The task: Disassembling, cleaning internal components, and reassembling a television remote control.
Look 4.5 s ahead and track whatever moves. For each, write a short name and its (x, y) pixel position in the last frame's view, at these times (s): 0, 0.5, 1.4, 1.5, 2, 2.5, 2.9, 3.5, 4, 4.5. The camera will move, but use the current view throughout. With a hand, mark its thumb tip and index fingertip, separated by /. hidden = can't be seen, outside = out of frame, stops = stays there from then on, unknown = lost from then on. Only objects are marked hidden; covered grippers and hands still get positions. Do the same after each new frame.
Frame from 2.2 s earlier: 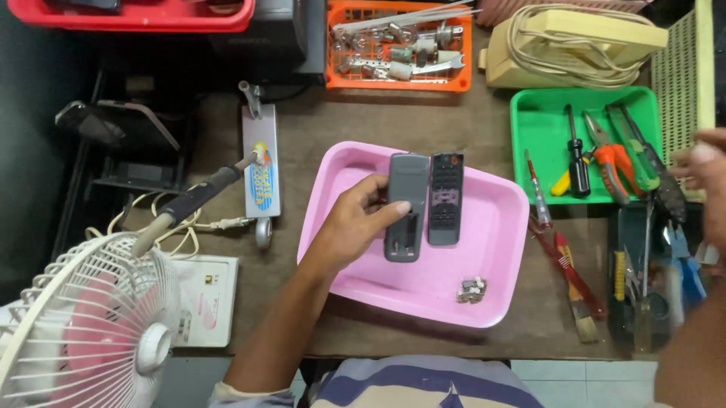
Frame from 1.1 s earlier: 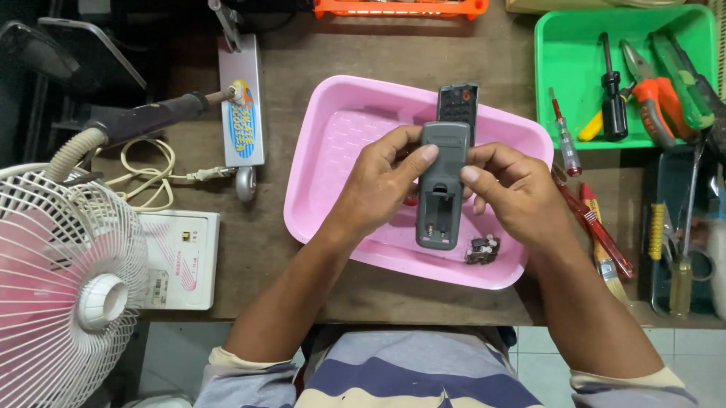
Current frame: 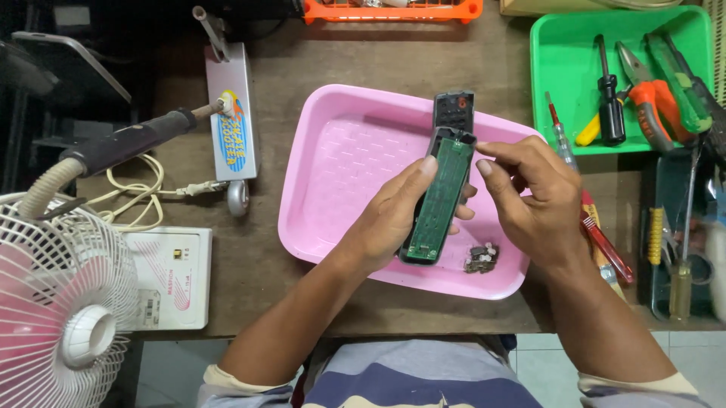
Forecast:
gray remote back cover: (434, 193) (445, 178) (445, 189) (445, 188) (450, 187) (444, 200) (426, 191) (453, 201) (448, 199) (414, 165)
green and brown circuit board: (440, 199) (446, 206) (462, 219) (464, 219) (472, 225) (454, 202) (436, 195) (454, 187) (469, 181) (423, 154)
left hand: (432, 158)/(462, 172) (440, 164)/(470, 175) (434, 166)/(466, 185) (436, 167)/(466, 181) (436, 184)/(470, 169) (433, 174)/(477, 185) (425, 162)/(456, 168) (474, 210)/(463, 161) (464, 219)/(468, 154) (435, 174)/(427, 155)
right hand: (483, 160)/(479, 145) (483, 178)/(495, 165) (506, 193)/(521, 184) (508, 194)/(522, 187) (510, 224)/(533, 200) (501, 203)/(512, 168) (459, 199)/(467, 162) (465, 194)/(462, 159) (465, 195)/(465, 154) (440, 224)/(442, 192)

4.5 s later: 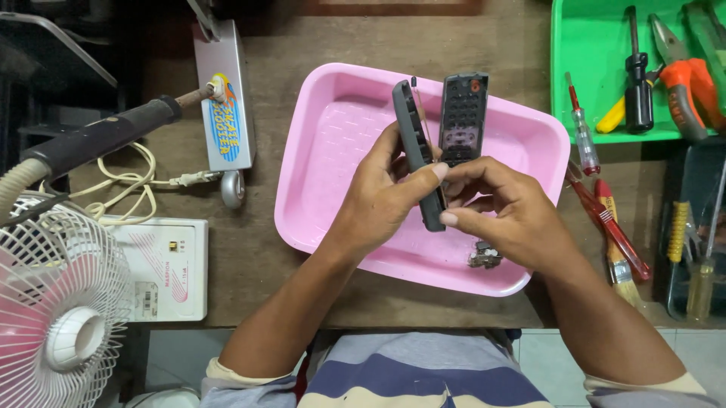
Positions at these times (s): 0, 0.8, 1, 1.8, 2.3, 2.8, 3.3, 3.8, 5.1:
gray remote back cover: (419, 155) (425, 154) (428, 153) (435, 165) (429, 165) (428, 163) (422, 155) (415, 151) (404, 148)
green and brown circuit board: (429, 142) (438, 141) (446, 144) (465, 152) (468, 158) (467, 157) (460, 143) (440, 142) (453, 133)
left hand: (441, 166)/(433, 144) (451, 170)/(442, 109) (455, 174)/(442, 106) (459, 185)/(457, 121) (453, 183)/(461, 129) (453, 182)/(459, 133) (445, 166)/(435, 118) (433, 149)/(430, 114) (433, 156)/(415, 109)
right hand: (446, 218)/(449, 183) (452, 208)/(443, 178) (452, 207)/(442, 178) (454, 217)/(453, 189) (460, 218)/(444, 167) (457, 220)/(441, 167) (452, 216)/(440, 177) (453, 218)/(457, 171) (473, 189)/(480, 178)

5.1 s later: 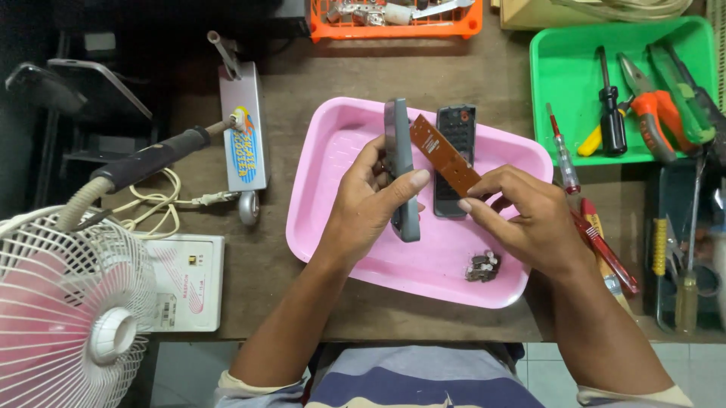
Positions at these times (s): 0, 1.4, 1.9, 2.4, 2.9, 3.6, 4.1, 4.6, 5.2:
gray remote back cover: (400, 169) (433, 198) (404, 212) (414, 222) (453, 223) (419, 201) (400, 191) (418, 201) (432, 211)
green and brown circuit board: (446, 156) (392, 173) stops
clear and red tester screwdriver: (561, 152) (561, 152) (561, 152) (561, 152) (561, 152) (561, 152) (572, 159) (587, 217) (521, 222)
left hand: (425, 175)/(410, 135) (413, 201)/(409, 158) (388, 212)/(388, 183) (401, 206)/(401, 193) (422, 227)/(412, 199) (435, 230)/(413, 184) (375, 179)/(424, 212) (382, 192)/(439, 201) (400, 207)/(444, 220)
right hand: (464, 204)/(469, 195) (448, 236)/(440, 201) (499, 381)/(536, 375) (457, 329)/(476, 268) (476, 264)/(478, 235) (606, 202)/(601, 195) (587, 178)/(574, 148) (583, 228)/(612, 197) (499, 229)/(530, 210)

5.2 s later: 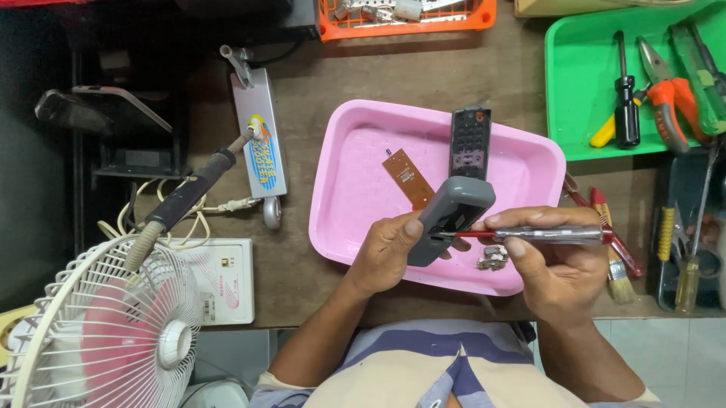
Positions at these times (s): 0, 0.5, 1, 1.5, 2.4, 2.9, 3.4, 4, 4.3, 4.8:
gray remote back cover: (447, 221) (446, 218) (452, 222) (454, 225) (454, 223) (456, 224) (455, 220) (456, 224) (455, 221) (487, 233)
clear and red tester screwdriver: (531, 235) (524, 233) (548, 241) (537, 247) (534, 261) (533, 262) (537, 260) (523, 270) (611, 242) (545, 208)
left hand: (417, 223)/(458, 225) (419, 222)/(457, 220) (425, 228)/(462, 222) (429, 231)/(461, 228) (430, 229)/(459, 231) (430, 230)/(459, 231) (432, 226)/(458, 228) (434, 227)/(461, 218) (437, 220)/(469, 213) (457, 252)/(474, 217)
right hand: (510, 240)/(540, 224) (505, 238)/(532, 224) (527, 248)/(554, 230) (517, 256)/(541, 237) (511, 266)/(528, 251) (512, 268)/(529, 251) (517, 267)/(537, 252) (496, 271)/(518, 266) (580, 239)/(608, 236) (522, 224)/(524, 183)

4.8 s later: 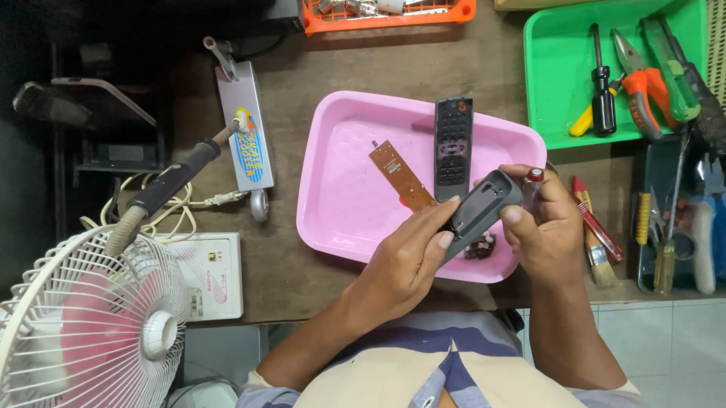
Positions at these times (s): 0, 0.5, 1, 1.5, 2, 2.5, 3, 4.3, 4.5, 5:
gray remote back cover: (474, 218) (483, 265) (478, 267) (472, 266) (491, 261) (483, 256) (472, 247) (406, 213) (404, 215) (421, 224)
clear and red tester screwdriver: (530, 193) (527, 192) (507, 193) (498, 191) (508, 186) (511, 185) (517, 198) (543, 235) (543, 235) hidden
red toothbrush: (597, 229) (597, 229) (597, 229) (597, 229) (597, 229) (597, 229) (597, 229) (564, 193) (562, 192) (532, 220)
small metal battery spring: hidden (484, 265) (482, 266) (475, 265) (366, 193) (354, 189) stops
left hand: (445, 235)/(461, 201) (461, 264)/(471, 260) (468, 263)/(471, 264) (461, 257)/(467, 259) (360, 200)/(362, 200) (413, 230)/(412, 218) (461, 263)/(464, 242) (405, 225)/(408, 188) (401, 225)/(409, 190) (402, 210)/(436, 204)
right hand: (508, 208)/(509, 169) (531, 225)/(490, 186) (521, 221)/(472, 191) (505, 212)/(463, 191) (522, 207)/(469, 190) (525, 205)/(476, 182) (525, 202)/(493, 179) (567, 198)/(576, 185) (567, 197)/(572, 186) (516, 228)/(534, 208)

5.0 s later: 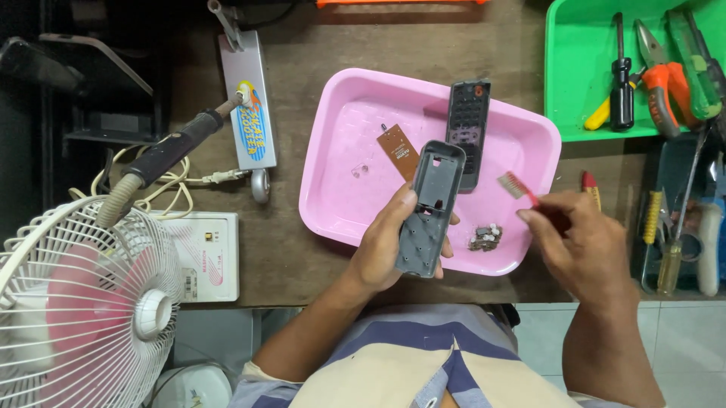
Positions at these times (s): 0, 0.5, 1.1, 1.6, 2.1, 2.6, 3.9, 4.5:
gray remote back cover: (430, 210) (434, 218) (441, 225) (451, 230) (447, 228) (451, 232) (453, 225) (463, 232)
red toothbrush: (547, 210) (505, 212) (518, 203) (538, 203) (529, 196) (506, 232) (589, 221) (589, 221)
left hand: (412, 194)/(447, 190) (420, 202)/(450, 192) (430, 209)/(460, 208) (438, 218)/(465, 196) (436, 216)/(467, 196) (439, 219)/(470, 209) (442, 206)/(464, 211) (460, 229)/(468, 219)
right hand: (526, 220)/(545, 200) (493, 217)/(492, 203) (500, 222)/(496, 204) (512, 202)/(518, 186) (500, 216)/(497, 198) (498, 221)/(493, 205) (491, 209)/(493, 167) (482, 206)/(493, 170)

